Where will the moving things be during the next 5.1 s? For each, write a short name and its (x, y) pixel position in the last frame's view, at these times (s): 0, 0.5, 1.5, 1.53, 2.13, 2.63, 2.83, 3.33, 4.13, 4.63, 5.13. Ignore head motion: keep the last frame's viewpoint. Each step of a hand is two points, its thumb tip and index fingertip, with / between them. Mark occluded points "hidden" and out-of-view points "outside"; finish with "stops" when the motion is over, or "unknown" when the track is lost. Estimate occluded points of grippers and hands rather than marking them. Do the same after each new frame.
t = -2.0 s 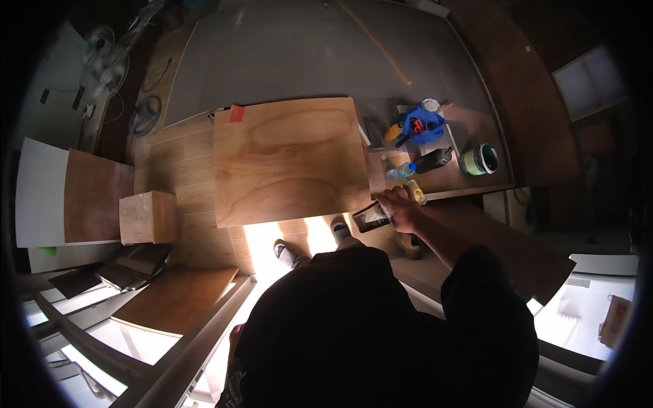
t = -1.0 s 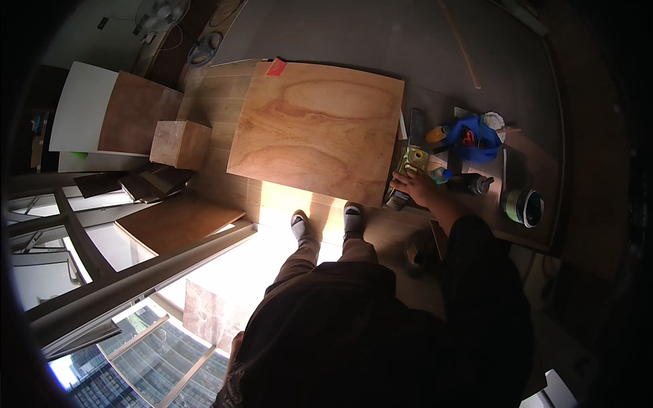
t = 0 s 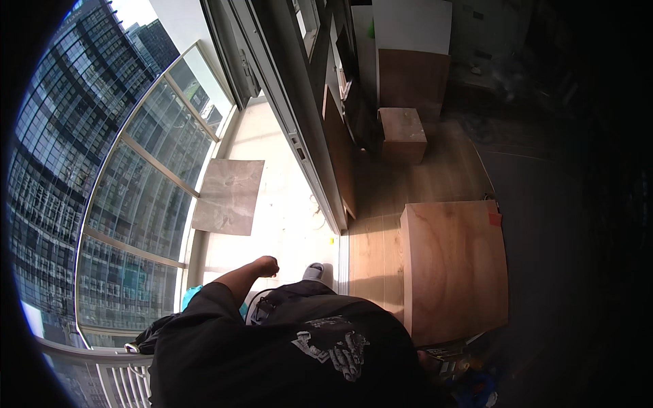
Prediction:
brown square laminate sheet: (229, 196) (229, 196) (229, 196) (229, 196) (229, 196) (214, 190) (208, 180) (213, 165) (231, 118) (236, 112) (236, 109)
left hand: (275, 271)/(273, 275) (243, 272)/(242, 275) (199, 239)/(202, 244) (201, 239)/(204, 245) (198, 231)/(203, 237) (185, 201)/(190, 204) (180, 183)/(185, 185) (179, 141)/(178, 143) (201, 92)/(203, 93) (213, 94)/(214, 95) (212, 98)/(213, 99)
right hand: (413, 356)/(418, 350) (378, 278)/(380, 277) (268, 198)/(272, 200) (268, 199)/(273, 201) (256, 226)/(263, 227) (245, 200)/(249, 205) (254, 190)/(254, 199) (260, 168)/(260, 174) (266, 122)/(263, 127) (274, 111)/(272, 116) (273, 112)/(271, 116)

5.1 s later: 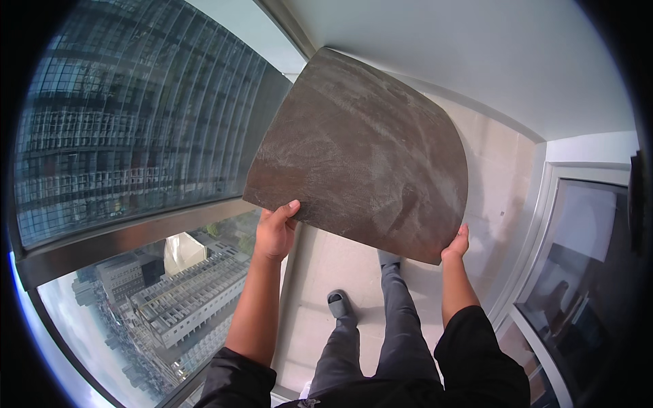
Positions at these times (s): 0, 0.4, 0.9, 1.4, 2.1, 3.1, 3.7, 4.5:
brown square laminate sheet: (362, 155) (356, 166) (359, 173) (355, 189) (360, 179) (360, 179) (360, 179) hidden
left hand: (295, 205)/(294, 184) (291, 218)/(287, 209) (297, 230)/(294, 233) (299, 229)/(300, 230) (333, 309)/(327, 300) (317, 334)/(310, 333) (414, 407)/(412, 406) outside
right hand: (466, 225)/(455, 219) (440, 222)/(434, 224) (425, 223)/(429, 228) (415, 226)/(417, 229) (393, 263)/(399, 256) outside outside outside

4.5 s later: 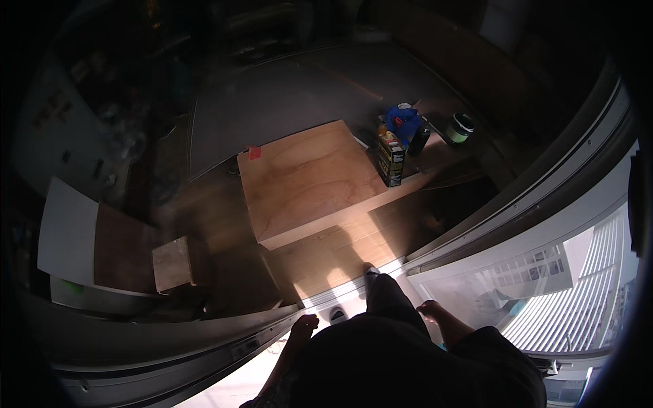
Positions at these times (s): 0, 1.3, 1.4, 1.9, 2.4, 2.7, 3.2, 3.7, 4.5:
left hand: (316, 324)/(317, 320) (291, 302)/(299, 306) (286, 295)/(292, 300) (244, 267)/(243, 270) (241, 271)/(239, 276) (232, 266)/(232, 272) (196, 262)/(197, 265) (201, 255)/(202, 257) (196, 267)/(196, 268)
right hand: (415, 310)/(421, 314) (382, 197)/(384, 198) (386, 194)/(389, 195) (368, 226)/(370, 231) (358, 201)/(361, 205) (351, 210)/(355, 213) (308, 246)/(313, 248) (302, 249)/(308, 253) (298, 249)/(300, 254)

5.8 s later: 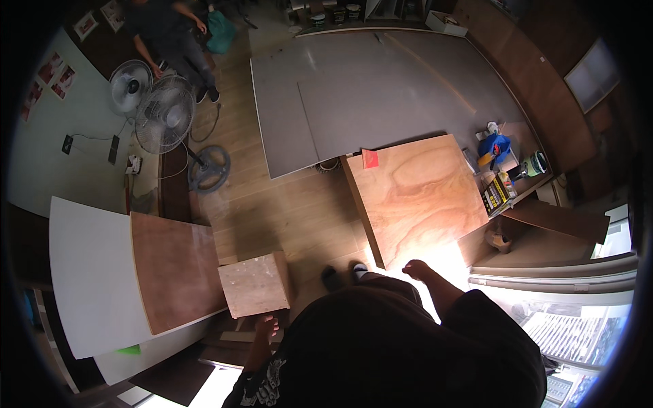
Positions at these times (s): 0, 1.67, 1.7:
left hand: (277, 321)/(272, 316) (261, 275)/(257, 277) (262, 273)/(258, 276)
right hand: (401, 270)/(406, 272) (369, 170)/(368, 163) (369, 170)/(368, 164)

